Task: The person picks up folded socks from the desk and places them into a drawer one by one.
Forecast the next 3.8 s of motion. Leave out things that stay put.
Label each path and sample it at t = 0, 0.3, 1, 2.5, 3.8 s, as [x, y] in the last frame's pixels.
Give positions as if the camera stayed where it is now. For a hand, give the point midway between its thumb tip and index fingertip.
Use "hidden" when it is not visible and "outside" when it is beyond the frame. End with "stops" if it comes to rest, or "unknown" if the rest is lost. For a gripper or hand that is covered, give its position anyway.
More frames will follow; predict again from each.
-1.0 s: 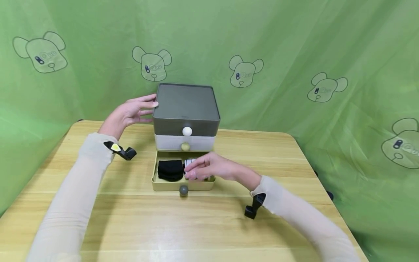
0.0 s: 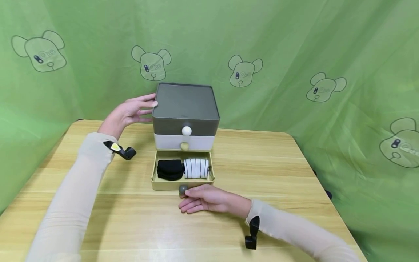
yellow drawer with gray knob: [183, 175] [183, 174] [183, 172] [183, 163] [184, 156]
right hand: [193, 195] [193, 192] [192, 188] [192, 172] [193, 162]

